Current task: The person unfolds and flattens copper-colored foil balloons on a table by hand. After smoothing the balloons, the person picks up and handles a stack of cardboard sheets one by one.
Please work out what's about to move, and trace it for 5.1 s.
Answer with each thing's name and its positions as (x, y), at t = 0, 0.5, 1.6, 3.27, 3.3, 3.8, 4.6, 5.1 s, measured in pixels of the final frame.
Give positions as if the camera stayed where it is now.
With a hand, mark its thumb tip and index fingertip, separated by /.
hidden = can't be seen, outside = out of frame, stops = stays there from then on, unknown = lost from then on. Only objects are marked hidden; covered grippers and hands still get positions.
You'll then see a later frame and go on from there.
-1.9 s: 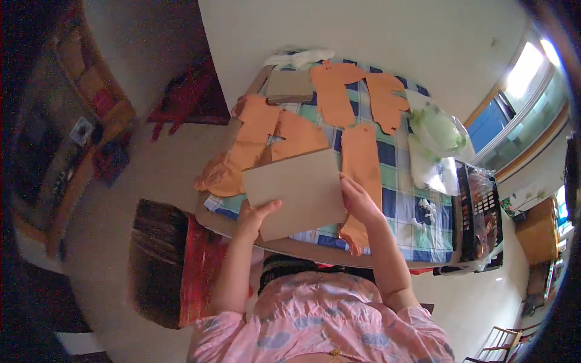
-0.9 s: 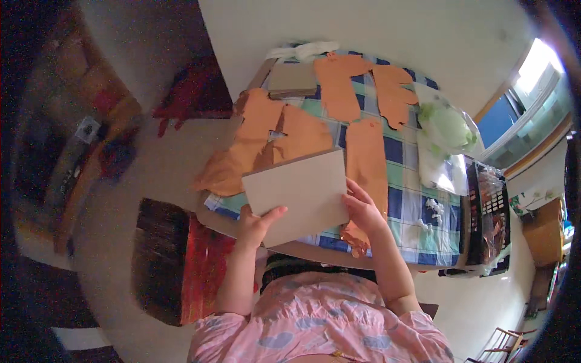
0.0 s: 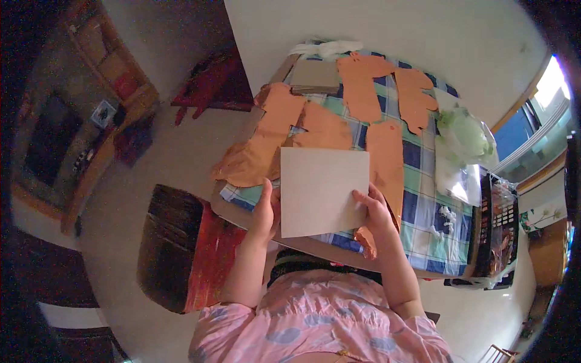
stack of cardboard sheets: (323, 191) (323, 188) (332, 186) (320, 206) (320, 206) (321, 229) (316, 209) (316, 207)
left hand: (264, 180)/(294, 183) (271, 185)/(293, 184) (291, 177)/(295, 169) (296, 207)/(281, 189) (296, 206)/(281, 188) (300, 207)/(298, 195) (288, 207)/(284, 198) (295, 209)/(284, 194)
right hand: (355, 193)/(353, 182) (354, 191)/(350, 185) (351, 207)/(356, 186) (336, 217)/(353, 188) (337, 217)/(354, 188) (350, 212)/(363, 190) (344, 219)/(354, 200) (340, 224)/(356, 198)

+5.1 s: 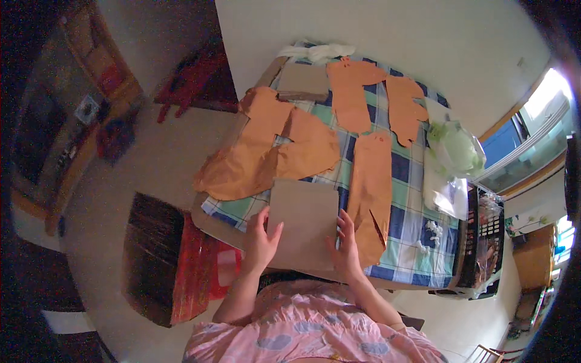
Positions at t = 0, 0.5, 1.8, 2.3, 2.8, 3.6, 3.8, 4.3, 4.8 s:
torn cardboard sheet: hidden hidden (312, 209) (327, 214) (331, 213) (327, 190) (320, 195) (380, 166) (389, 171)
left hand: (279, 224)/(268, 209) (288, 229)/(277, 209) (272, 222)/(272, 214) (286, 217)/(290, 209) (292, 209)/(305, 208) (315, 203)/(322, 205) (309, 205)/(317, 204) (275, 188)/(280, 187) (246, 143)/(240, 133)
right hand: (326, 239)/(342, 213) (331, 243)/(349, 214) (336, 224)/(334, 218) (354, 228)/(353, 216) (357, 227)/(355, 216) (352, 214)/(350, 206) (347, 214)/(346, 206) (388, 213)/(400, 196) (396, 204)/(404, 191)

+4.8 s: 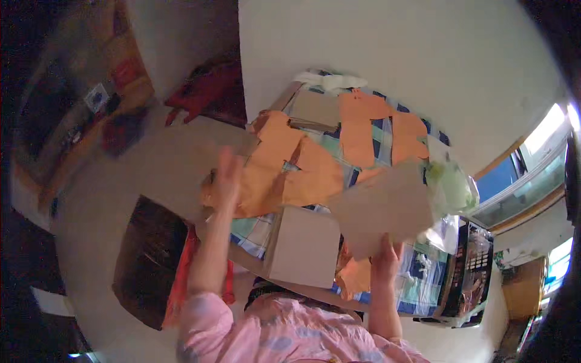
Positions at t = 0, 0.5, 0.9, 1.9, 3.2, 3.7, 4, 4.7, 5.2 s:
torn cardboard sheet: (383, 209) (320, 205) (313, 126) (312, 115) stops
plain cardboard sheet: hidden hidden hidden hidden (316, 233) (316, 241) (315, 246) (318, 242) (310, 247)
left hand: (245, 165)/(239, 154) (292, 217)/(292, 220) (262, 211)/(263, 208) (270, 246)/(268, 243) (277, 246)/(270, 230) (276, 252)/(267, 237) (274, 256)/(271, 245) (279, 251)/(276, 241) (279, 251)/(272, 239)
right hand: (386, 237)/(394, 225) (365, 220)/(360, 216) (347, 140)/(344, 142) (340, 254)/(342, 246) (327, 257)/(330, 247) (329, 258)/(332, 246) (327, 260)/(329, 250) (338, 262)/(339, 247) (329, 264)/(330, 248)

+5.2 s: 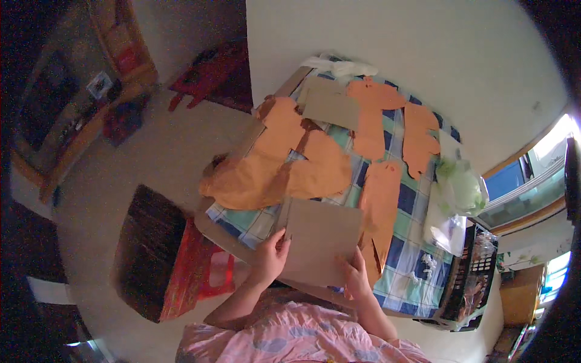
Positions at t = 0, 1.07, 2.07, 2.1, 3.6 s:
plain cardboard sheet: (321, 241) (317, 241) (321, 261) (321, 261) (340, 99)
left hand: (290, 244)/(284, 230) (286, 247)/(279, 231) (291, 250)/(295, 243) (293, 250)/(296, 241) (292, 239)/(280, 230)
right hand: (340, 261)/(342, 244) (334, 258)/(352, 233) (363, 241)/(360, 234) (364, 241)/(361, 236) (370, 115)/(367, 117)

